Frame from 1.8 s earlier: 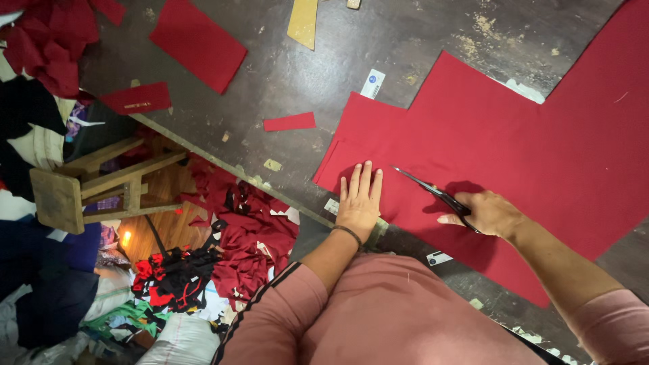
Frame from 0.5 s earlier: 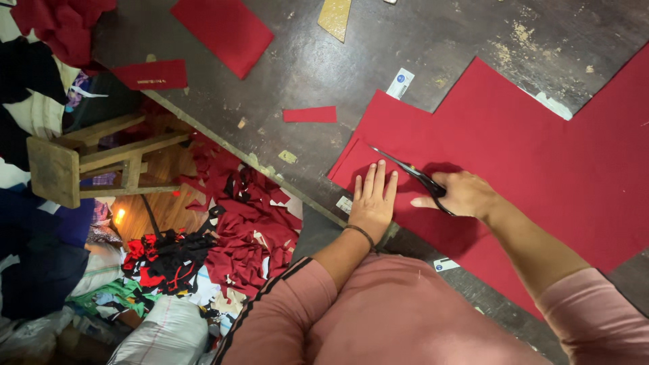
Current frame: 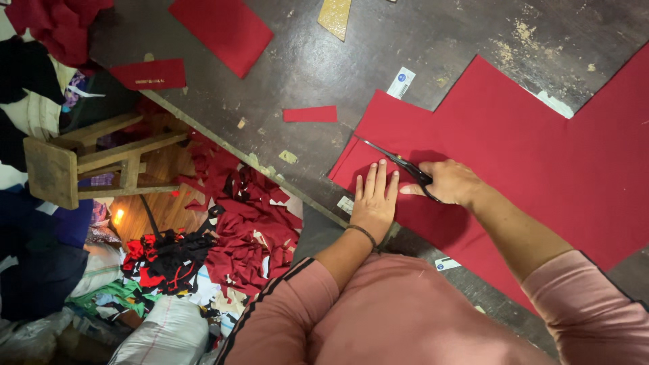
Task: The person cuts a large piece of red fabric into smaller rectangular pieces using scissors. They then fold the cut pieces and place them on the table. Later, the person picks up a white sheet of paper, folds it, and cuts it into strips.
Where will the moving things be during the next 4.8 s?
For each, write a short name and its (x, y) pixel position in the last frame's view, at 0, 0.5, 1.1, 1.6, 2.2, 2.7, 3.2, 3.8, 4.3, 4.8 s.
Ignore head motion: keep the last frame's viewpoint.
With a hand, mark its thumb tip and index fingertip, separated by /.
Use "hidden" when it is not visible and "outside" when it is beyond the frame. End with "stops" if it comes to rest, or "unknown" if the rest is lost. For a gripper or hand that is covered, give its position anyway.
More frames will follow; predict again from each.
black-handled scissors: (410, 168) (399, 158) (334, 243) (310, 214) (316, 213) (321, 207) (326, 199) (332, 188) (322, 155) (306, 139)
thin red fabric trimming: hidden hidden (345, 158) (343, 157) (343, 157) (342, 157) (344, 158) (343, 160) (295, 129) (283, 127)
left hand: (386, 196)/(397, 173) (395, 216)/(394, 174) (325, 172)/(328, 165) (329, 179)/(326, 162) (326, 178)/(327, 160) (326, 179)/(326, 161) (325, 178)/(326, 160) (324, 180)/(324, 163) (274, 145)/(276, 131) (280, 146)/(282, 138)
right hand: (417, 192)/(422, 185) (406, 183)/(414, 177) (318, 259)/(322, 264) (288, 222)/(289, 231) (295, 223)/(296, 236) (299, 212)/(300, 227) (304, 208)/(305, 222) (312, 193)/(311, 212) (298, 181)/(321, 181) (339, 194)/(346, 183)

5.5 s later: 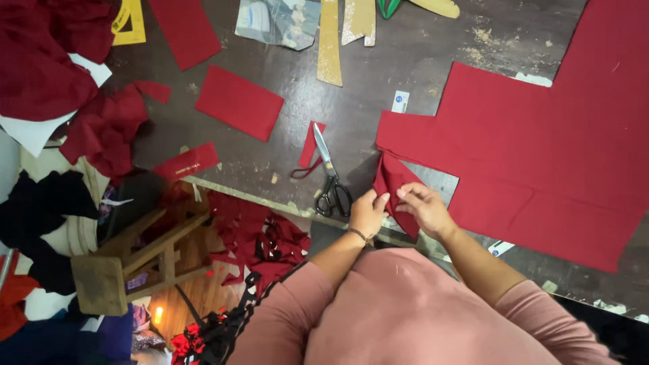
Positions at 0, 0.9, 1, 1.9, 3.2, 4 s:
flat red fabric rectangle: (398, 193) (393, 170) (393, 170) (393, 170) (389, 158) (372, 167)
layered red fabric rectangle: (390, 182) (301, 138) (297, 133) (242, 103) outside outside
flat red fabric rectangle: (186, 28) (186, 28) (186, 28) (186, 28) (193, 72) (199, 74)
left hand: (389, 194)/(387, 192) (261, 117)/(263, 116) (227, 115)/(208, 108) (220, 97)/(210, 100) (249, 109)/(253, 94) (292, 161)/(307, 149)
right hand: (400, 192)/(400, 190) (284, 128)/(282, 123) (287, 113)/(286, 112) (227, 128)/(230, 104) (413, 179)/(427, 167) (390, 196)/(395, 189)

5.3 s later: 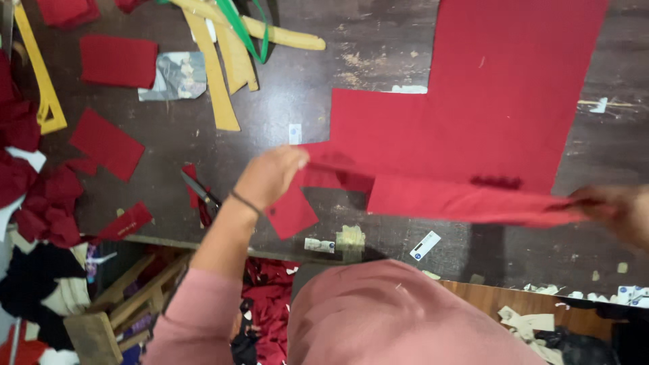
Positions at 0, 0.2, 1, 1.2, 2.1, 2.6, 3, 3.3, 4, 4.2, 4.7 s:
large red fabric sheet: (467, 132) (480, 119) (472, 149) (480, 143) outside (513, 84) (479, 152) (474, 159) (471, 134) (469, 139) (480, 145)
flat red fabric rectangle: (289, 211) (289, 211) (289, 211) (289, 211) (289, 211) (289, 211) (289, 211) (289, 211) (289, 211) (289, 211) (270, 207)
left hand: (303, 161)/(301, 172) (307, 104)/(312, 104) (337, 135)/(322, 126) (346, 131)/(334, 130) outside (338, 161)/(356, 158) (332, 237)/(339, 228) (337, 233)/(339, 228) (336, 184)/(329, 181) (335, 184)/(330, 185) (301, 180)/(295, 175)
right hand: (580, 205)/(569, 200) (598, 144)/(599, 139) (553, 149)/(579, 159) (551, 147)/(567, 145) unknown

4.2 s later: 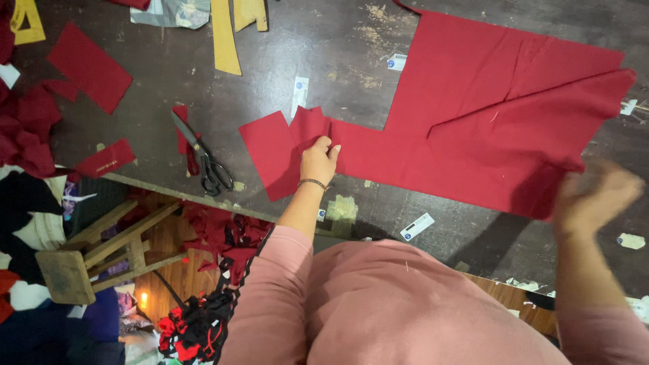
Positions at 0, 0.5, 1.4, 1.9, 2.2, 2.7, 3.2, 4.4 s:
large red fabric sheet: (487, 120) (497, 128) (475, 128) stops
flat red fabric rectangle: (270, 154) (261, 156) (345, 153) (363, 154) (361, 152) (362, 153) (363, 153) (367, 154)
left hand: (337, 148)/(331, 149) (302, 137)/(295, 131) (336, 162)/(330, 156) (335, 159)/(330, 155) (334, 156)/(331, 154) (335, 155)/(330, 154) (334, 154)/(329, 154) (333, 161)/(326, 155)
right hand: (568, 181)/(588, 169) (492, 209)/(504, 190) (399, 176)/(408, 181) (404, 173)/(412, 174) (405, 171)/(415, 171) (406, 168)/(415, 170) (409, 168)/(417, 170) (409, 176)/(420, 176)

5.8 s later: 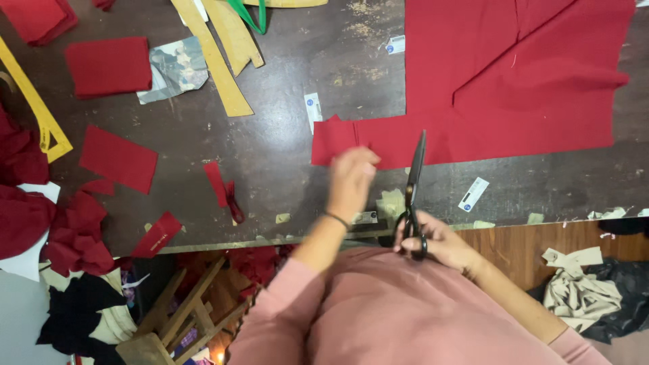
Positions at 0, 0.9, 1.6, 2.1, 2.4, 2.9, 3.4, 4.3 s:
black-handled scissors: (411, 195) (468, 111) (462, 108) (463, 107) (464, 104) (466, 105) (488, 136) (450, 200)
left hand: (371, 170)/(376, 160) (334, 149)/(322, 146) (343, 151)/(336, 139) (361, 165)/(357, 159) (364, 167)/(358, 161) (364, 167)/(358, 161) (374, 158)/(375, 150) (423, 165)/(438, 133)
right hand: (400, 245)/(396, 228) (445, 148)/(465, 141) (445, 148)/(465, 140) (446, 148)/(463, 139) (448, 148)/(462, 139) (453, 149)/(463, 139) (460, 167)/(477, 167) (443, 225)/(451, 233)

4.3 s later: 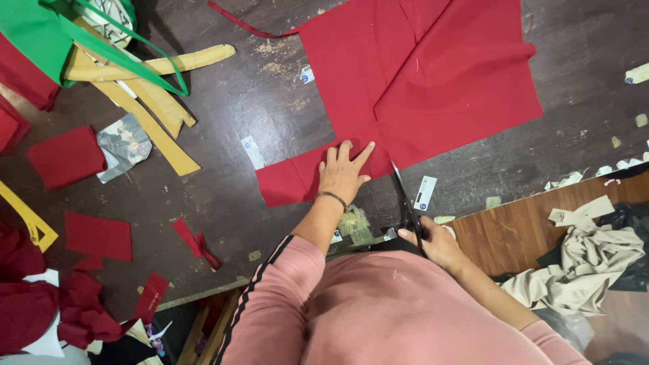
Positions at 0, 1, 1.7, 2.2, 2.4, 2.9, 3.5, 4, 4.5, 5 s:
black-handled scissors: (408, 203) (401, 188) (395, 166) (398, 164) (407, 152) (416, 104) (410, 108) (401, 112) (394, 119) (377, 129)
left hand: (367, 178)/(371, 145) (367, 180)/(368, 140) (367, 179)/(368, 139) (367, 178)/(369, 139) (365, 177)/(372, 146) (359, 180)/(372, 145) (356, 181)/(365, 146) (365, 175)/(346, 148) (367, 177)/(339, 151) (365, 175)/(336, 152)
right hand: (399, 232)/(413, 236) (392, 211)/(408, 220) (384, 194)/(402, 204) (391, 190)/(407, 197) (417, 180)/(428, 179) (437, 121)/(453, 98) (430, 125)/(444, 101) (422, 129)/(431, 105) (411, 136)/(422, 114) (398, 142)/(407, 125)

